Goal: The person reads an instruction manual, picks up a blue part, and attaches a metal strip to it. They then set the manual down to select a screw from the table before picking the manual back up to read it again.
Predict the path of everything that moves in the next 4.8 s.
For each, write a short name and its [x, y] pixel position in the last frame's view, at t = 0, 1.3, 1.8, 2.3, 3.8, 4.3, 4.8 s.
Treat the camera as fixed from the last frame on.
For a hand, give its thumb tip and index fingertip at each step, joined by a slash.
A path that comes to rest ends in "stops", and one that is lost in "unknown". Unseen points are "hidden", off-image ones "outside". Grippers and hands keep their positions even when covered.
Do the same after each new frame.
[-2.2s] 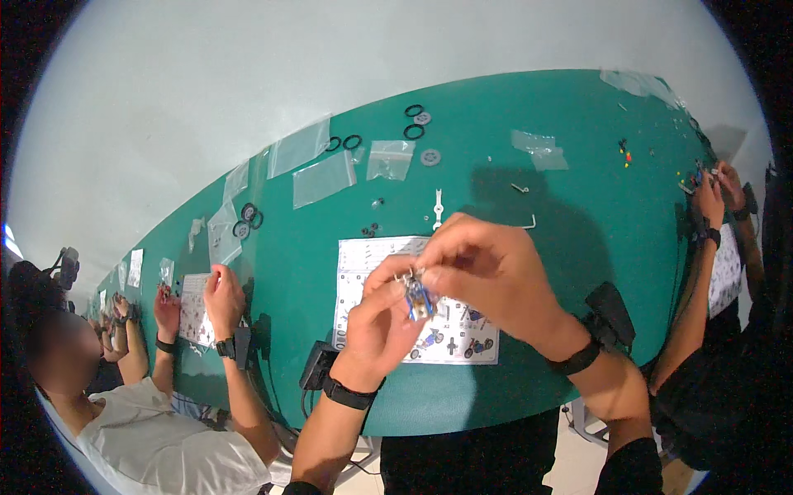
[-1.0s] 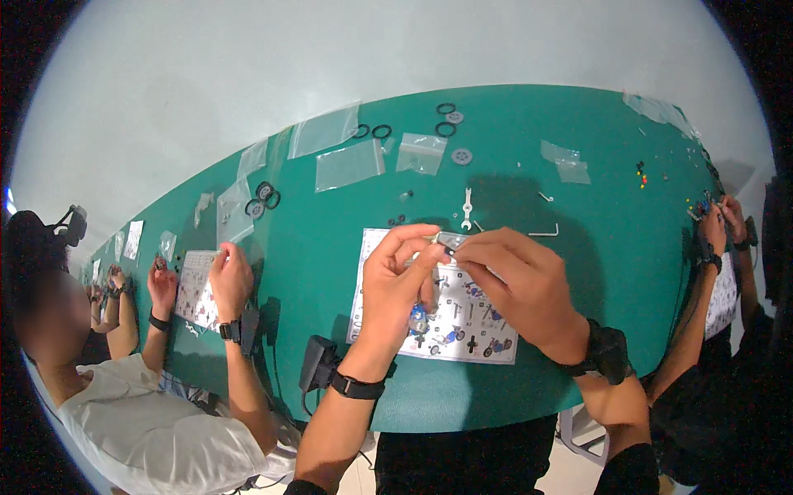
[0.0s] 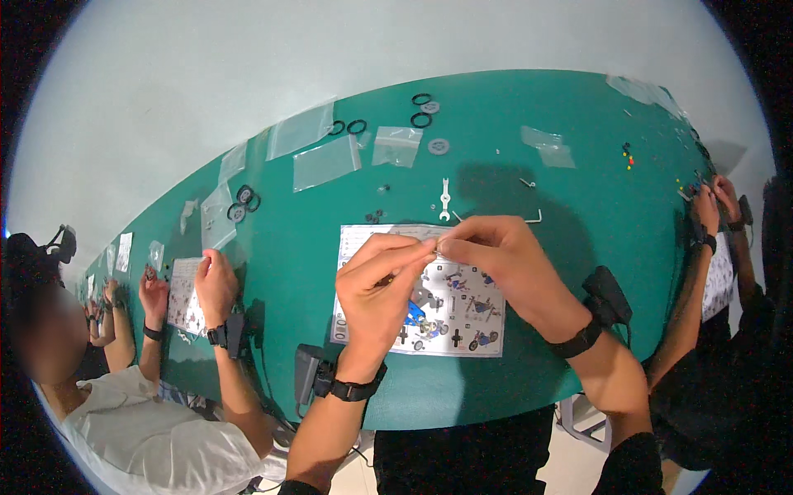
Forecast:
blue and metal model assembly: [414, 311] [415, 307] [410, 303] [414, 250] stops
perforated metal strip: [440, 246] [433, 245] [431, 233] [437, 235] [433, 241] stops
left hand: [427, 257]/[428, 240] [424, 251]/[422, 238] [413, 236]/[417, 233] [422, 241]/[420, 245] [431, 265]/[426, 231] [434, 267]/[429, 229] [427, 258]/[425, 241]

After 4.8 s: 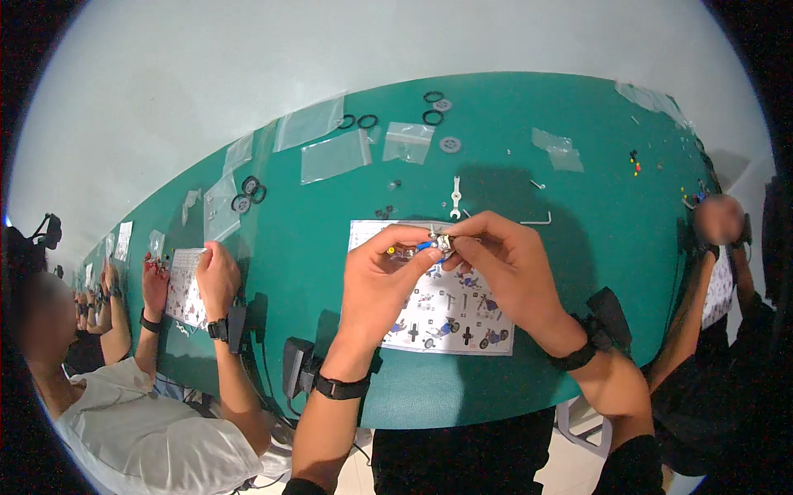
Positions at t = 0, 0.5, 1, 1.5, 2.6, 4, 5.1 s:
blue and metal model assembly: [424, 249] [429, 249] [435, 250] [437, 255] [405, 244] [310, 228] [315, 230]
perforated metal strip: [444, 240] [443, 238] [445, 239] [442, 245] [412, 234] [317, 207] [321, 209]
instruction manual sheet: [430, 287] [430, 287] [430, 287] [430, 287] [430, 287] [436, 362] [443, 359]
left hand: [437, 256]/[435, 240] [440, 252]/[437, 237] [440, 255]/[442, 238] [436, 256]/[439, 242] [401, 241]/[404, 237] [287, 225]/[294, 215] [294, 221]/[302, 213]
right hand: [461, 243]/[450, 238] [456, 248]/[449, 238] [463, 247]/[462, 233] [464, 251]/[465, 239] [524, 186]/[529, 176] [489, 305]/[481, 289] [570, 176]/[573, 149]

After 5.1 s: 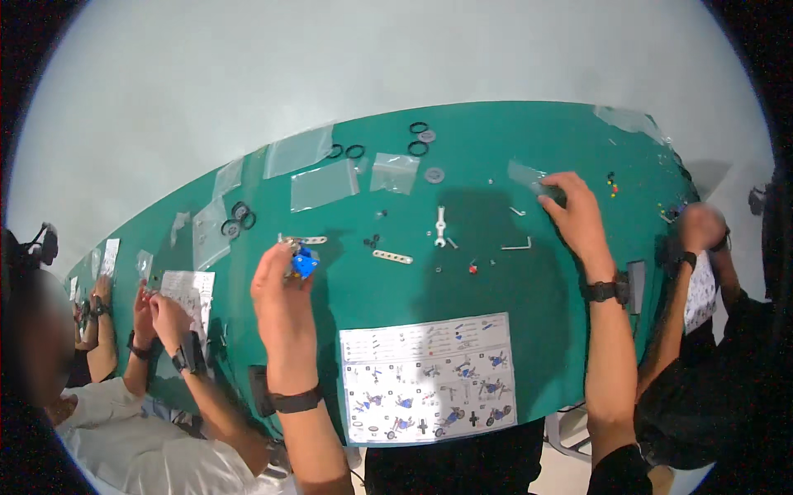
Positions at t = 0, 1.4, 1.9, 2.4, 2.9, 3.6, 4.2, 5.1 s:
blue and metal model assembly: [302, 260] [300, 265] [315, 269] [340, 267] [348, 264] [327, 265] [323, 264] [313, 266]
perforated metal strip: [307, 240] [303, 244] [319, 249] [346, 252] [350, 249] [329, 245] [328, 246] [322, 247]
small crumpled clear plastic bag: [533, 178] [519, 185] [503, 186] [503, 186] hidden hidden [511, 181] [515, 182]
clear zip bag with screws: [394, 173] [394, 173] [394, 173] [398, 170] [467, 162] [506, 176] [481, 165] [481, 165]
left hand: [282, 251]/[290, 244] [279, 254]/[285, 250] [304, 257]/[311, 252] [338, 254]/[341, 251] [344, 252]/[345, 248] [318, 252]/[323, 247] [308, 250]/[314, 247] [296, 251]/[305, 246]
right hand: [547, 200]/[549, 175] [534, 198]/[536, 184] [410, 205]/[408, 174] [426, 165]/[426, 166] [503, 161]/[490, 161] [545, 164]/[543, 161] [526, 183]/[525, 181] [506, 319]/[512, 300]

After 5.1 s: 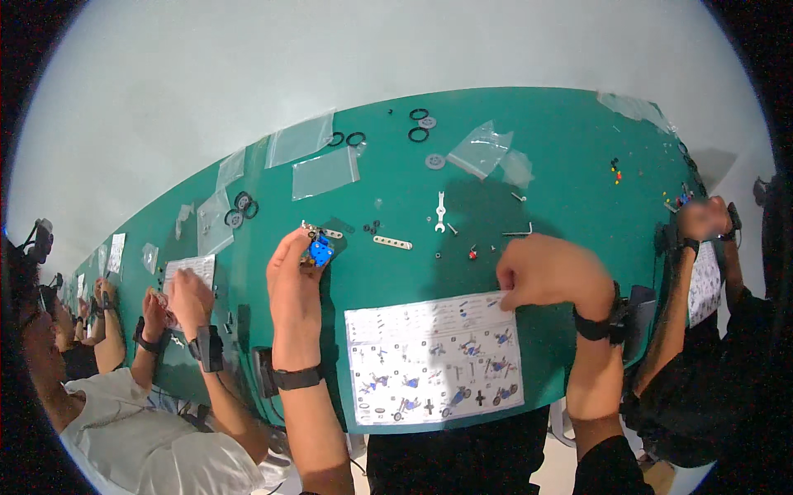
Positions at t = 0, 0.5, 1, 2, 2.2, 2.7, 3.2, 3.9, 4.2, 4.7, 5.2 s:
blue and metal model assembly: [317, 250] [319, 249] [299, 243] [285, 240] [281, 235] [281, 233] [304, 244] [313, 247] hidden hidden hidden
instruction manual sheet: [435, 361] [444, 309] [407, 255] [406, 246] [403, 245] [407, 245] [422, 228] [424, 214] [410, 219] [406, 240] [407, 243]
left hand: [300, 235]/[309, 231] [305, 235]/[311, 229] [286, 234]/[299, 224] [280, 244]/[302, 227] [280, 241]/[301, 224] [281, 241]/[302, 223] [296, 242]/[307, 228] [303, 237]/[314, 227] [340, 289]/[319, 230] [296, 263]/[320, 225] [303, 257]/[319, 228]
right hand: [508, 303]/[514, 285] [500, 235]/[504, 225] [495, 198]/[497, 197] [502, 176]/[499, 177] [502, 173]/[499, 176] [502, 173]/[502, 176] [515, 160]/[513, 163] [528, 146]/[526, 145] [519, 147]/[519, 151] [505, 163]/[505, 164] [507, 164]/[506, 167]

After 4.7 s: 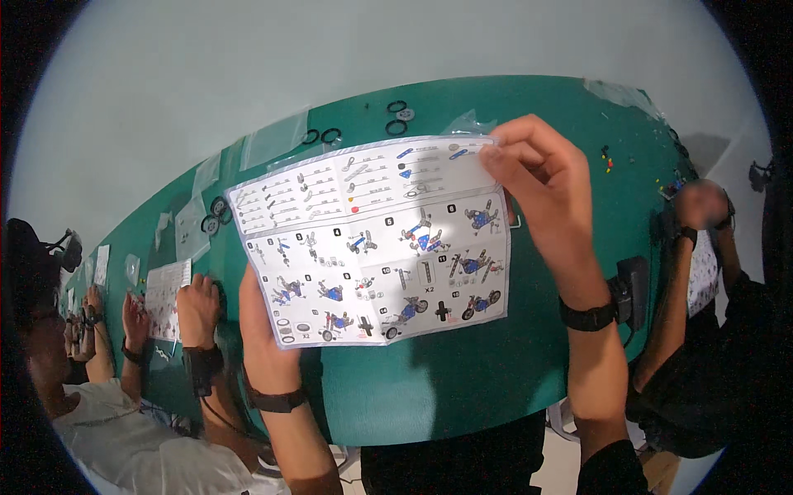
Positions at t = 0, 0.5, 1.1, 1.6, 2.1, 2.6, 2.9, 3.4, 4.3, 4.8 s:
instruction manual sheet: [375, 244] [377, 247] [376, 256] [375, 259] [374, 261] [374, 258] [374, 260] [375, 260] [373, 264] [370, 267]
left hand: [260, 272]/[287, 230] [269, 266]/[287, 233] [257, 267]/[285, 236] [255, 262]/[280, 234] [255, 286]/[279, 253] [257, 263]/[284, 243] [250, 270]/[277, 246] [284, 290]/[268, 252] [260, 283]/[280, 249] [255, 260]/[284, 237]

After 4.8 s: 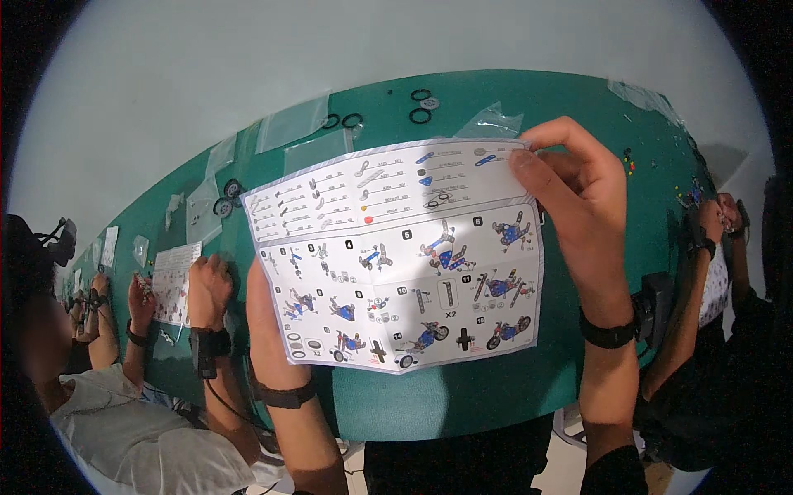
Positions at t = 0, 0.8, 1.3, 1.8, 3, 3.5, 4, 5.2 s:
blue and metal model assembly: hidden [280, 245] [294, 242] [324, 246] [300, 244] hidden hidden hidden
perforated metal strip: hidden [282, 223] [299, 222] [335, 227] [305, 222] hidden hidden hidden
instruction manual sheet: [399, 254] [392, 346] [430, 343] [430, 343] [414, 302] [388, 269] [395, 271] [396, 276]
left hand: [271, 243]/[302, 221] [256, 231]/[263, 224] [268, 228]/[277, 219] [306, 228]/[314, 222] [283, 228]/[291, 220] [276, 246]/[307, 224] [308, 233]/[316, 217] [314, 237]/[322, 220]
right hand: [515, 155]/[514, 154] [483, 286]/[490, 278] [500, 229]/[507, 217] [455, 248]/[454, 237] [506, 232]/[516, 214] [506, 192]/[515, 177] [509, 187]/[519, 181] [505, 190]/[519, 184]

